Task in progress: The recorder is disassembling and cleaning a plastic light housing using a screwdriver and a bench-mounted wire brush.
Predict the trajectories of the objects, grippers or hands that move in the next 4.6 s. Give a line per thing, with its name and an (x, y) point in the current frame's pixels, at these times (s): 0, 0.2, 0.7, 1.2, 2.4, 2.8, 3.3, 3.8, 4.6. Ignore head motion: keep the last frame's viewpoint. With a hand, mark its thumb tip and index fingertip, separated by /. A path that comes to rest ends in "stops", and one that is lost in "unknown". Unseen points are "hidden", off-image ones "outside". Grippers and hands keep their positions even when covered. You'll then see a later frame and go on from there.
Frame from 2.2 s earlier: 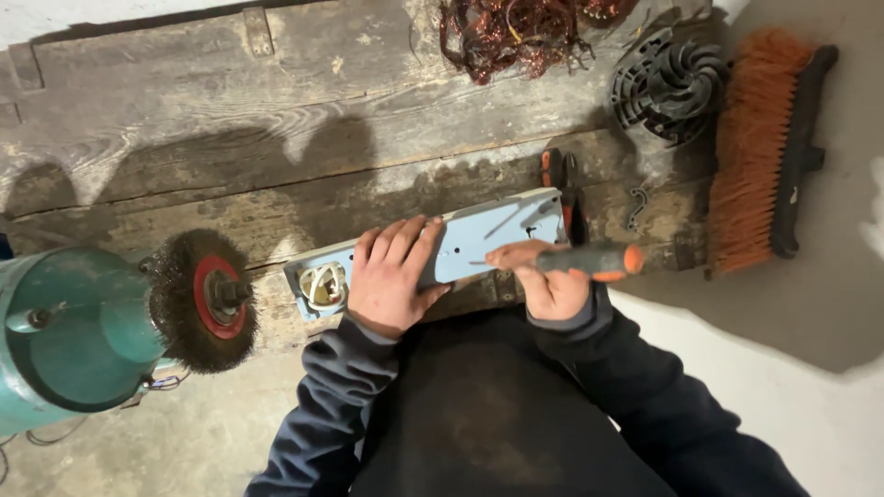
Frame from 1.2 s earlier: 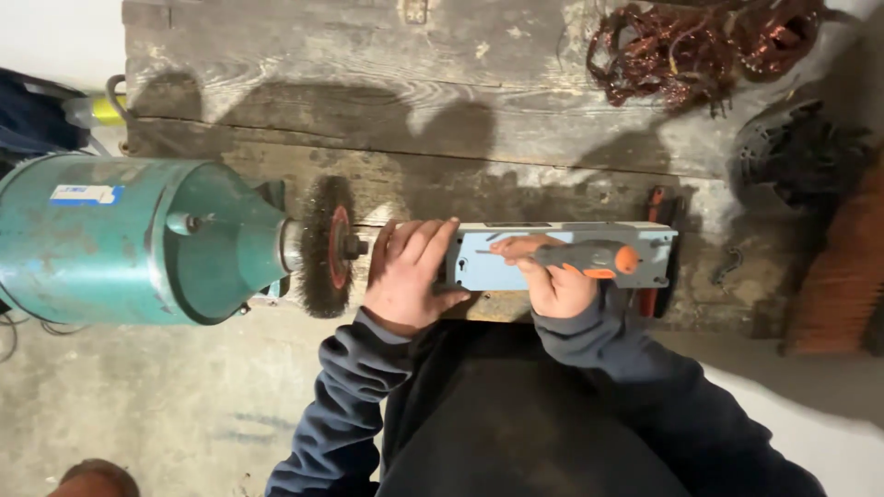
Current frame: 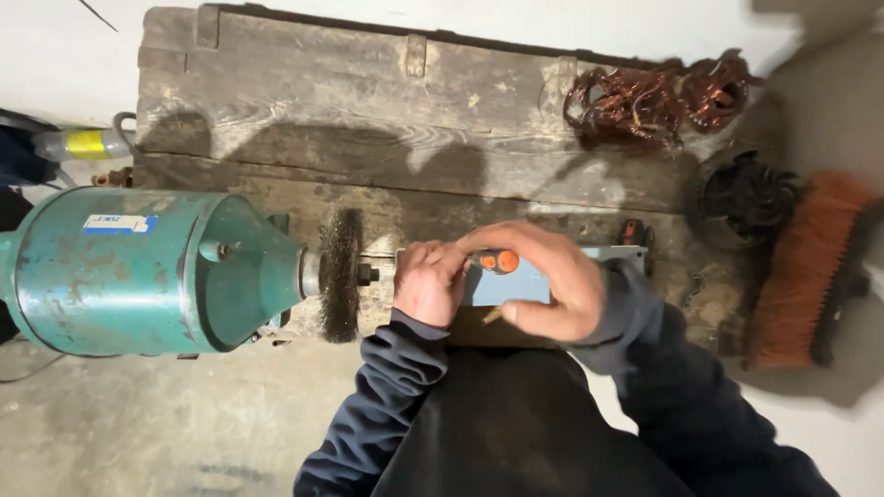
long pale blue light housing: (522, 280) (542, 266) (529, 246) (526, 237) (479, 265) (483, 274) (469, 264) (482, 265) (497, 285)
left hand: (463, 267)/(469, 251) (455, 262)/(460, 251) (449, 257)/(451, 237) (452, 260)/(453, 235) (460, 247)/(452, 234) (458, 256)/(455, 246) (457, 248)/(458, 233) (461, 249)/(462, 237) (460, 257)/(458, 253)
right hand: (489, 288)/(469, 240) (446, 248)/(450, 252) (452, 216)/(450, 245) (443, 221)/(452, 252) (448, 196)/(454, 236) (436, 233)/(429, 255) (465, 209)/(455, 239) (426, 205)/(433, 230) (487, 253)/(461, 249)

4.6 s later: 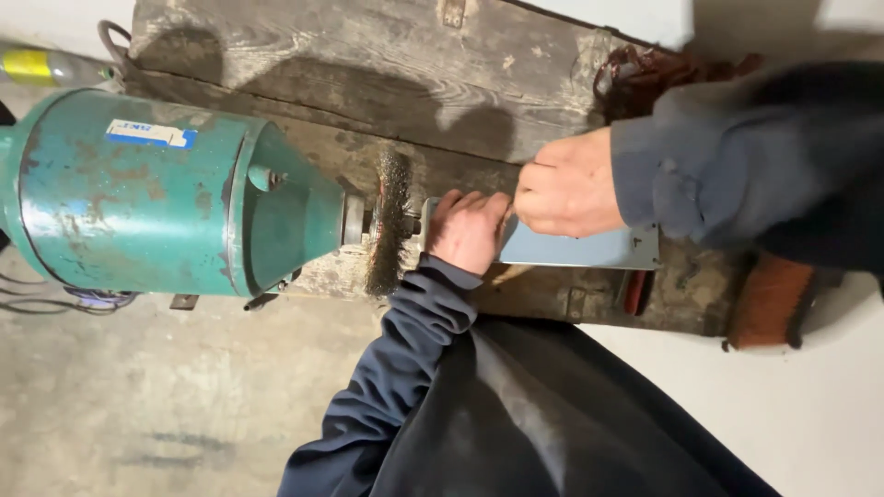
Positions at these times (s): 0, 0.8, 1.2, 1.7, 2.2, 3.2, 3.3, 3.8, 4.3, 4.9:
black and orange screwdriver: hidden hidden (532, 193) hidden hidden (541, 194) (532, 202) (542, 205) (535, 205) (546, 207)
right hand: (558, 206)/(530, 200) (557, 187)/(533, 179) (520, 217)/(543, 173) (560, 205)/(525, 192) (561, 222)/(544, 201) (538, 230)/(545, 183) (538, 223)/(555, 192) (560, 232)/(534, 183) (564, 239)/(527, 187) (555, 237)/(538, 185)

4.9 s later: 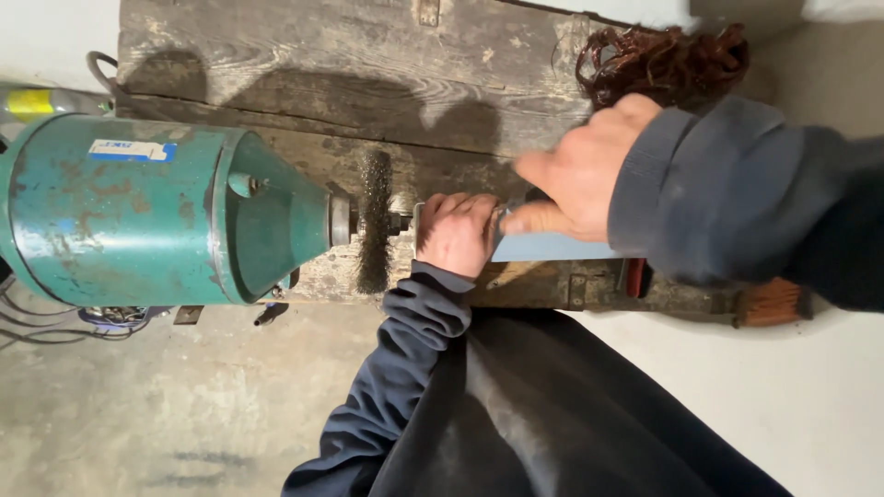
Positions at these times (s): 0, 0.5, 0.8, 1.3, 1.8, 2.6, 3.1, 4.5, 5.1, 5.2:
long pale blue light housing: (533, 246) (529, 236) (523, 250) (526, 245) (501, 246) (527, 246) (534, 248) (521, 259) (433, 217) (435, 216)
left hand: (495, 215)/(493, 201) (494, 215)/(491, 204) (499, 216)/(498, 193) (494, 216)/(490, 204) (490, 221)/(493, 203) (496, 217)/(493, 203) (496, 217)/(499, 200) (493, 222)/(495, 209) (492, 234)/(500, 221) (491, 236)/(498, 224)
right hand: (540, 227)/(519, 177) (552, 240)/(519, 185) (551, 223)/(526, 202) (530, 239)/(526, 181) (560, 240)/(510, 221) (551, 225)/(542, 194) (544, 230)/(530, 182) (559, 245)/(524, 217) (544, 271)/(529, 248) (546, 276)/(533, 253)

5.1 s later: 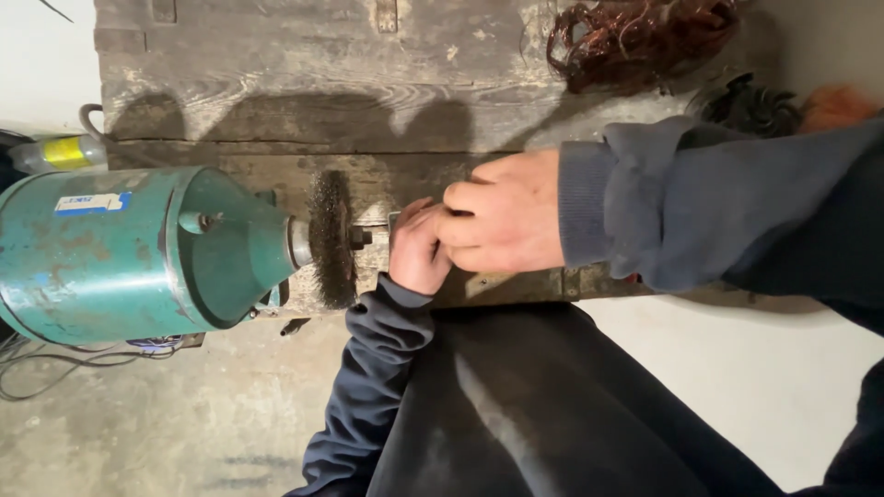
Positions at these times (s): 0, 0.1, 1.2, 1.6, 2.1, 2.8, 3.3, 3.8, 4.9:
long pale blue light housing: (394, 221) (396, 220) (413, 219) (496, 220) (506, 220) (491, 245) (484, 247) (480, 246) (518, 218)
black and orange screwdriver: hidden hidden hidden hidden (513, 268) (520, 238) (504, 236) (503, 240) (492, 273)
left hand: (454, 231)/(459, 217) (454, 232)/(458, 220) (467, 234)/(465, 219) (467, 253)/(474, 238) (426, 244)/(450, 231) (441, 250)/(466, 213) (438, 248)/(462, 214) (438, 244)/(459, 208) (448, 238)/(473, 228)
right hand: (482, 262)/(465, 241) (485, 267)/(469, 246) (506, 252)/(490, 213) (519, 283)/(505, 250) (523, 283)/(514, 245) (522, 256)/(522, 222) (510, 255)/(511, 222) (510, 257)/(512, 223) (503, 283)/(501, 252)

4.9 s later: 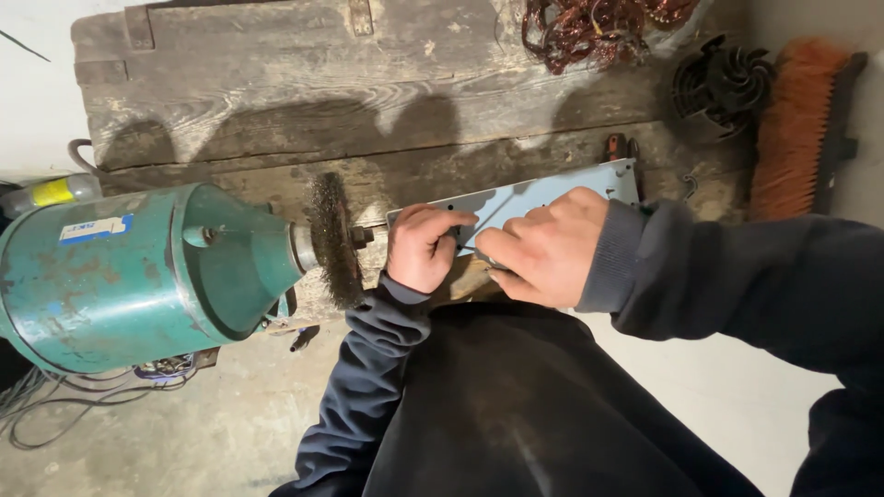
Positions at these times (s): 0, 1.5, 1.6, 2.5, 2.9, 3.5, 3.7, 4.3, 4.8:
long pale blue light housing: (511, 206) (476, 196) (477, 203) (475, 206) (479, 200) (483, 201) (483, 200) (484, 204) (489, 209)
black and orange screwdriver: (493, 262) hidden hidden (446, 241) (455, 237) (480, 246) (489, 250) (473, 240) (502, 239)
left hand: (444, 234)/(468, 221) (442, 220)/(439, 191) (443, 230)/(437, 193) (464, 250)/(442, 189) (468, 245)/(444, 185) (469, 245)/(471, 229) (470, 244)/(468, 236) stops
right hand: (506, 271)/(500, 240) (492, 255)/(471, 236) (495, 258)/(473, 235) (480, 245)/(471, 230) (516, 238)/(472, 218) (498, 257)/(481, 234) (505, 261)/(478, 233) (519, 246)/(482, 232) (525, 253)/(488, 229)

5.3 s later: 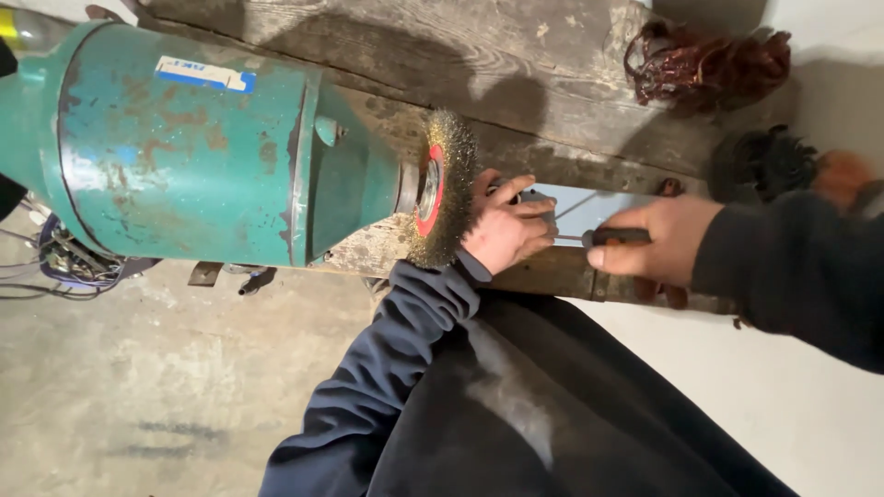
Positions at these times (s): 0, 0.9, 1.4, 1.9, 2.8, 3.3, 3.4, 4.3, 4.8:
long pale blue light housing: (583, 214) (588, 215) (583, 217) (581, 219) (587, 216) (592, 217) (590, 221) (609, 227) (605, 224)
black and orange screwdriver: (605, 237) (568, 241) (585, 261) (590, 254) hidden hidden hidden (586, 270) (603, 260)
right hand: (596, 273)/(588, 220) (608, 270)/(594, 239) (595, 288)/(606, 264) (592, 282)/(629, 259) (599, 293)/(578, 273) (602, 299)/(599, 271) (605, 307)/(592, 277) (625, 302)/(625, 279) (608, 312)/(605, 258)

